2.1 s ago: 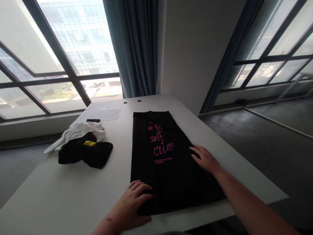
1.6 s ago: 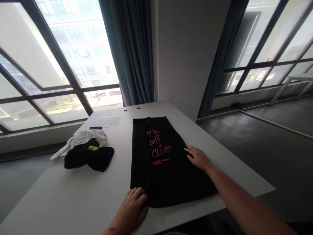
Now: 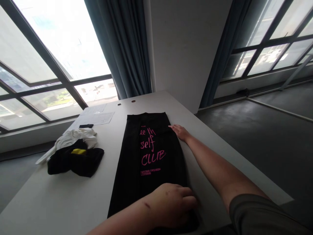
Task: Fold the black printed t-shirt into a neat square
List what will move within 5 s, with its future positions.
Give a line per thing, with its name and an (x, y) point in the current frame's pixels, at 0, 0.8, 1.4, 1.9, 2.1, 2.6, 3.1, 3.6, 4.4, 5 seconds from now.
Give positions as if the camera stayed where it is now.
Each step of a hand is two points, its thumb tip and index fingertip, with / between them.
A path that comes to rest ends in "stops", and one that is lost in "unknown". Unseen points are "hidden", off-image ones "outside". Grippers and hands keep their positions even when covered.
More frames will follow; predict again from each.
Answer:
black t-shirt with pink print: (149, 153) (139, 155) (137, 153) (135, 151) (135, 154) (134, 160) (134, 161) (136, 160) (136, 160) (135, 164)
left hand: (190, 217)/(195, 210) (143, 220)/(146, 223) (132, 213)/(138, 206) (130, 179)/(133, 176) (127, 181)/(132, 178) (130, 232)/(130, 216) outside/(141, 233) (135, 232)/(143, 227) (101, 230)/(118, 222) outside/(119, 231)
right hand: (172, 127)/(169, 126) (141, 119)/(143, 118) (138, 129)/(138, 124) (143, 185)/(135, 177) (141, 230)/(129, 209) (161, 227)/(155, 226) outside (167, 234)/(157, 217) (181, 224)/(164, 220) (178, 227)/(168, 225)

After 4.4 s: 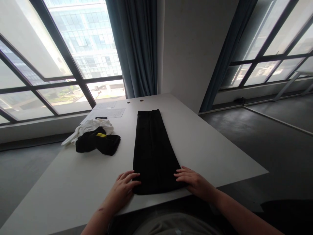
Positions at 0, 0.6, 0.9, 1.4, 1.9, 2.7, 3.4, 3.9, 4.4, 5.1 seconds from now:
left hand: (128, 189)/(141, 184) (129, 191)/(144, 186) (135, 172)/(141, 169) (139, 142)/(139, 142) (138, 146)/(138, 141) (147, 156)/(146, 146) (145, 155)/(143, 145) (138, 140)/(138, 134) (141, 125)/(139, 122) unknown
right hand: (189, 185)/(176, 182) (188, 184)/(181, 182) (186, 165)/(182, 164) (169, 138)/(169, 138) (169, 141)/(168, 135) (165, 153)/(165, 144) (164, 157)/(163, 147) (166, 141)/(164, 136) (159, 124)/(158, 121) (158, 115)/(157, 111)

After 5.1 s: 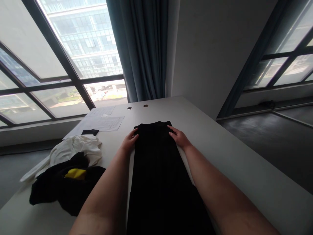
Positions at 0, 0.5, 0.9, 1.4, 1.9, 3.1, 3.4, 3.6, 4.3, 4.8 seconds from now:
black t-shirt with pink print: (160, 176) (161, 185) (162, 192) (161, 191) (165, 192) (163, 193) (164, 197) (164, 195) (163, 205) (162, 205)
right hand: (169, 133)/(167, 126) (174, 144)/(173, 140) (183, 169)/(174, 166) (186, 161)/(176, 161) (171, 157)/(170, 144) (182, 164)/(180, 159) (171, 177)/(166, 163) (166, 189)/(161, 174) outside/(189, 232) outside/(190, 216)

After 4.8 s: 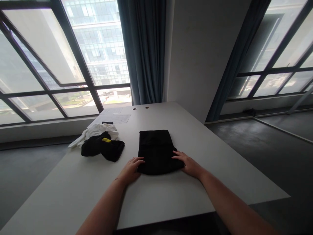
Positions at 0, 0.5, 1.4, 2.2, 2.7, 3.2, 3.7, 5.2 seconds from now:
black t-shirt with pink print: (157, 152) (157, 151) (158, 160) (158, 159) (157, 160) (159, 160) (159, 161) (158, 152)
left hand: (138, 173)/(145, 164) (140, 164)/(144, 162) (136, 150)/(137, 153) (155, 151)/(153, 145) (146, 151)/(145, 146) (149, 150)/(148, 145) (145, 151)/(144, 146) (133, 151)/(134, 148)
right hand: (177, 166)/(171, 158) (179, 165)/(173, 161) (177, 147)/(175, 150) (161, 154)/(161, 147) (166, 152)/(167, 145) (167, 151)/(166, 145) (172, 150)/(173, 146) (169, 141)/(165, 138)

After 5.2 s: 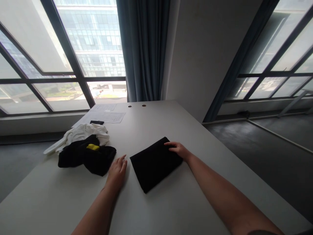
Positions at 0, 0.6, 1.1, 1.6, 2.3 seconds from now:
black t-shirt with pink print: (156, 163) (188, 118) (187, 118) (187, 118) (185, 115)
right hand: (170, 150)/(165, 144) (187, 125)/(193, 121) unknown

